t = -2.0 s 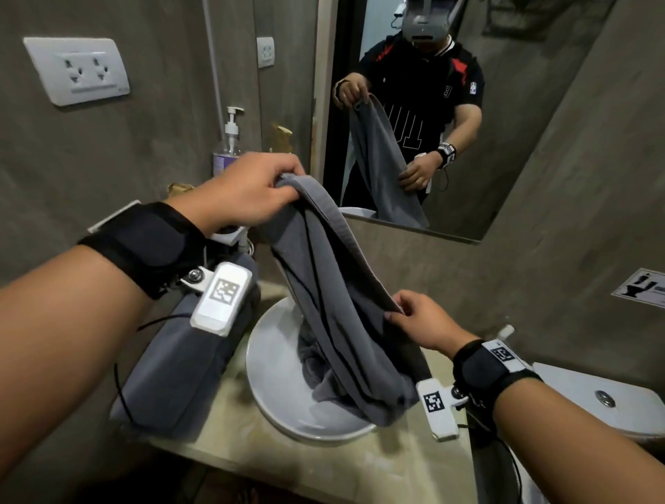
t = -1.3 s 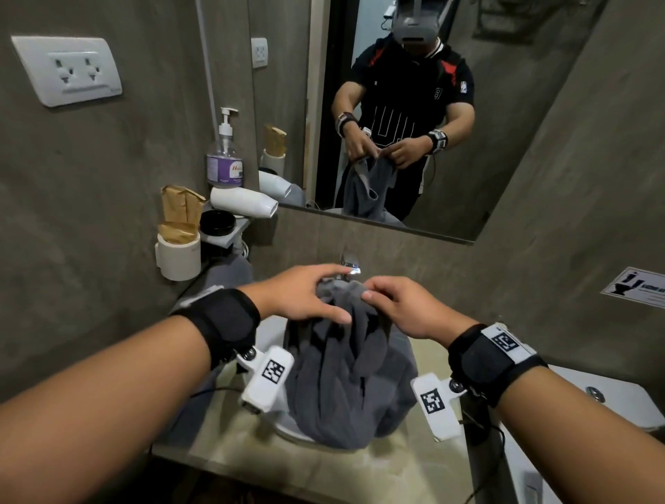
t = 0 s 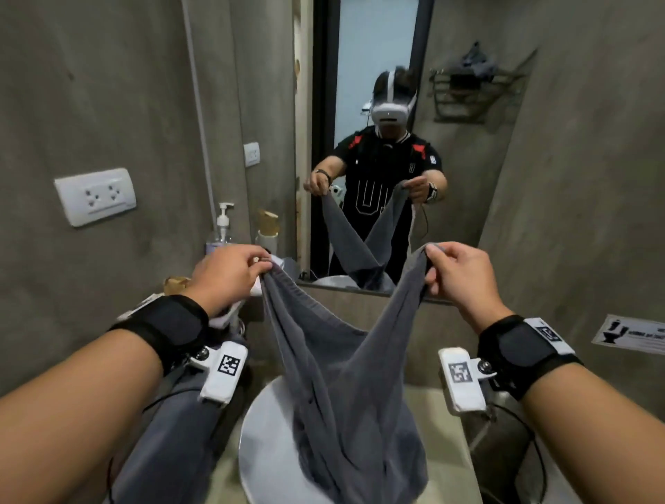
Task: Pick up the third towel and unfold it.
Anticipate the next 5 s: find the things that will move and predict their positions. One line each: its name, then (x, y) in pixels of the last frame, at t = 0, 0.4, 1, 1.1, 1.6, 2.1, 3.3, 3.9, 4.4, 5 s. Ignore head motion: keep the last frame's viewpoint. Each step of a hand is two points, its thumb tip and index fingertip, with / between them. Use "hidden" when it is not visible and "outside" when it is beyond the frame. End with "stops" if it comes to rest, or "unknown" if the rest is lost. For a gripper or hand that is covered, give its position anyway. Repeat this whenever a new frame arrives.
gray towel: (359, 400) (382, 220) (377, 59) (383, 57) outside (386, 183) (359, 400) (351, 375) (339, 367) (354, 271)
left hand: (272, 267)/(273, 270) outside outside outside outside outside (367, 299)/(380, 261) (271, 315)/(275, 302) (258, 276)/(265, 287) (261, 123)/(268, 115)
right hand: (427, 250)/(421, 260) outside outside outside outside outside (370, 283)/(379, 280) (431, 239)/(440, 246) (448, 238)/(451, 249) (487, 120)/(474, 130)

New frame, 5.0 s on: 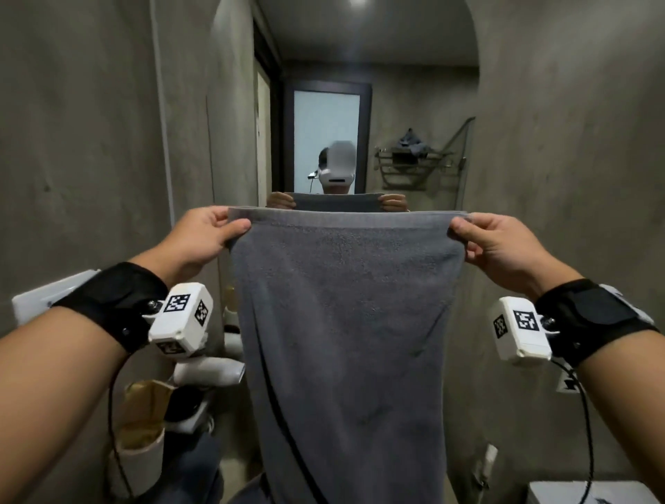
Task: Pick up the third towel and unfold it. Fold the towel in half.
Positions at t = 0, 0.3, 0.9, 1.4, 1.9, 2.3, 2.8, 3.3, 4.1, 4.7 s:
gray towel: (348, 364) (354, 358) (371, 127) (356, 93) (349, 210) (333, 477) outside outside outside outside
left hand: (246, 222)/(252, 213) (252, 226)/(248, 240) outside outside (222, 52)/(243, 64) (236, 372)/(247, 374) (217, 442)/(229, 429) (224, 471)/(231, 458) (217, 425)/(231, 420) (231, 453)/(240, 435)
right hand: (451, 222)/(442, 229) (442, 221)/(462, 235) outside outside (491, 57)/(486, 67) (438, 377)/(432, 388) (431, 438)/(429, 430) (421, 470)/(413, 458) (435, 424)/(420, 432) (427, 437)/(416, 438)

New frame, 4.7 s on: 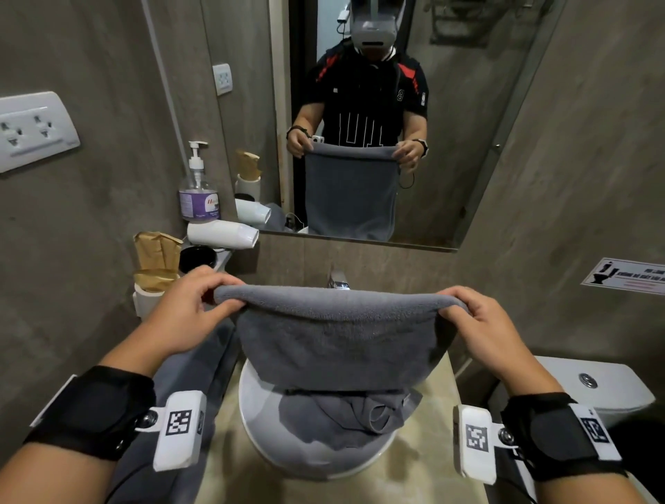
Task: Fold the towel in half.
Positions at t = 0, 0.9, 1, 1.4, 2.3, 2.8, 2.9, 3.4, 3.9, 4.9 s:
gray towel: (338, 356) (337, 336) (339, 335) (337, 336) (336, 331) (335, 335) (338, 330) (338, 322) stops
left hand: (239, 303)/(247, 288) (239, 270)/(245, 260) (241, 302)/(243, 261) (236, 295)/(240, 273) (221, 247)/(236, 246) (241, 293)/(245, 260) (240, 288)/(245, 256) (231, 263)/(240, 249) (218, 226)/(229, 210) (227, 268)/(230, 242)
right hand: (442, 308)/(429, 308) (448, 285)/(446, 278) (434, 309)/(438, 276) (440, 287)/(435, 283) (449, 264)/(435, 266) (430, 296)/(426, 269) (433, 292)/(429, 267) (443, 276)/(436, 266) (461, 242)/(456, 226) (446, 265)/(440, 253)

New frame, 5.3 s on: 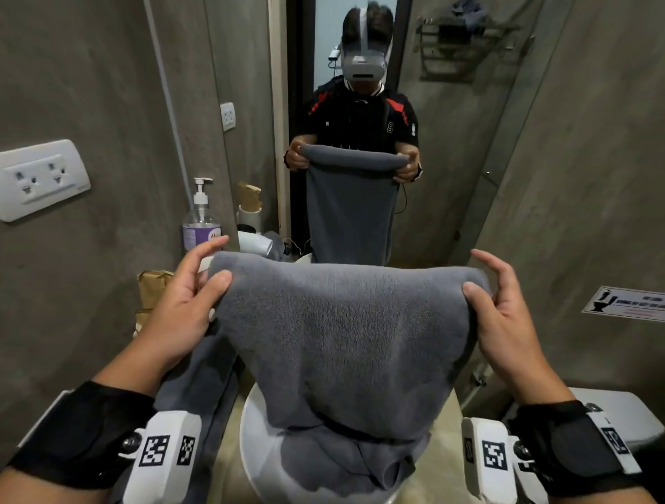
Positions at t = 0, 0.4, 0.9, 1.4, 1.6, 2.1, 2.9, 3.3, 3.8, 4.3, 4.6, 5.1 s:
gray towel: (348, 353) (344, 364) (350, 365) (353, 351) (355, 353) (355, 354) (366, 271) (380, 185) (351, 346) (340, 349) (337, 312) (343, 310)
left hand: (227, 273)/(232, 242) (247, 294)/(243, 266) (243, 326)/(253, 287) (238, 272)/(239, 246) (240, 265)/(241, 234) (260, 331)/(254, 257) (251, 151)/(258, 143) outside (272, 269)/(258, 242) (256, 299)/(243, 254) (246, 247)/(231, 217) (273, 269)/(250, 212)
right hand: (465, 285)/(472, 255) (436, 315)/(440, 284) (443, 324)/(439, 293) (463, 279)/(473, 253) (477, 273)/(471, 254) (442, 327)/(447, 269) (498, 166)/(493, 147) (587, 25)/(558, 21) (441, 307)/(451, 246) (440, 306)/(440, 264) (451, 262)/(456, 242) (477, 223)/(461, 219)

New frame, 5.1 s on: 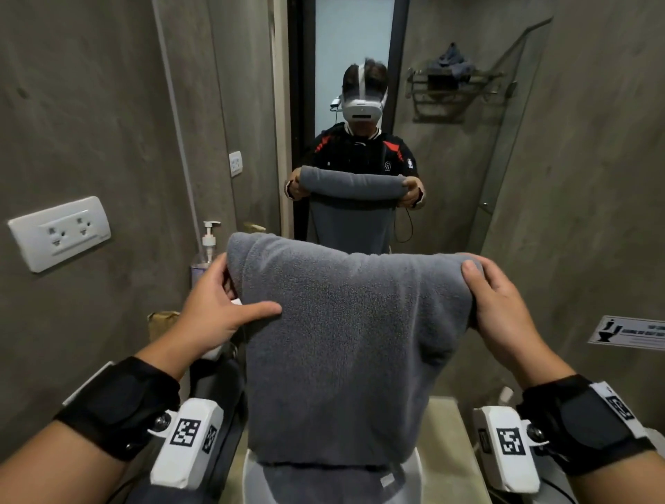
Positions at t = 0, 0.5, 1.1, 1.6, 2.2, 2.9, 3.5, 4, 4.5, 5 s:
gray towel: (343, 348) (344, 369) (342, 366) (350, 297) (346, 355) (345, 360) (339, 374) (343, 358) (350, 323) (345, 347)
left hand: (276, 309)/(255, 256) (276, 322)/(254, 280) (267, 305)/(250, 289) (253, 161)/(244, 158) (274, 313)/(248, 253) (268, 294)/(256, 261) (272, 340)/(248, 296) (270, 316)/(250, 282) (282, 273)/(260, 252) (274, 313)/(250, 281)
right hand: (464, 262)/(450, 257) (436, 348)/(437, 300) (443, 318)/(446, 328) (485, 187)/(487, 164) (450, 319)/(438, 270) (451, 296)/(449, 302) (424, 347)/(437, 288) (444, 315)/(440, 292) (465, 250)/(470, 236) (438, 326)/(440, 262)

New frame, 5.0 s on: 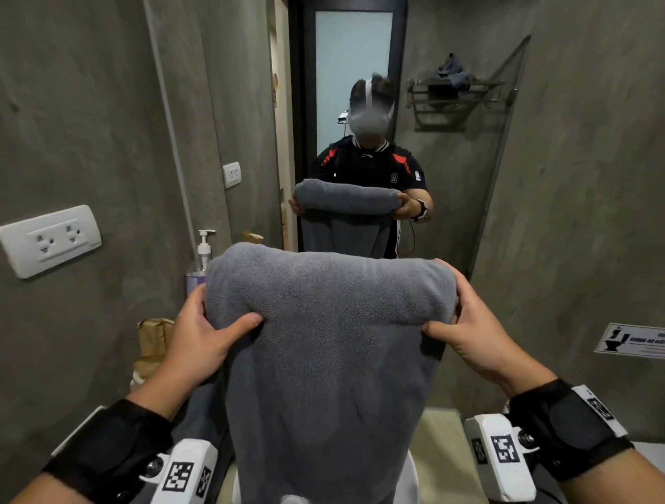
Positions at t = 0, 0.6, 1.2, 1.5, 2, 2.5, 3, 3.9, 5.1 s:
gray towel: (327, 353) (329, 354) (319, 359) (322, 369) (311, 354) (312, 350) (315, 357) (318, 342) (313, 344)
left hand: (256, 318)/(233, 287) (257, 319)/(229, 270) (250, 322)/(225, 283) (242, 325)/(223, 289) (236, 330)/(219, 275) (232, 300)/(219, 270) (226, 307)/(220, 281) (237, 301)/(228, 266) (237, 344)/(222, 290)
right hand: (424, 331)/(425, 266) (434, 301)/(433, 283) (427, 282)/(427, 268) (424, 343)/(419, 289) (423, 307)/(416, 303) (437, 277)/(443, 263) (421, 341)/(416, 283) (428, 279)/(431, 260) (422, 332)/(413, 308)

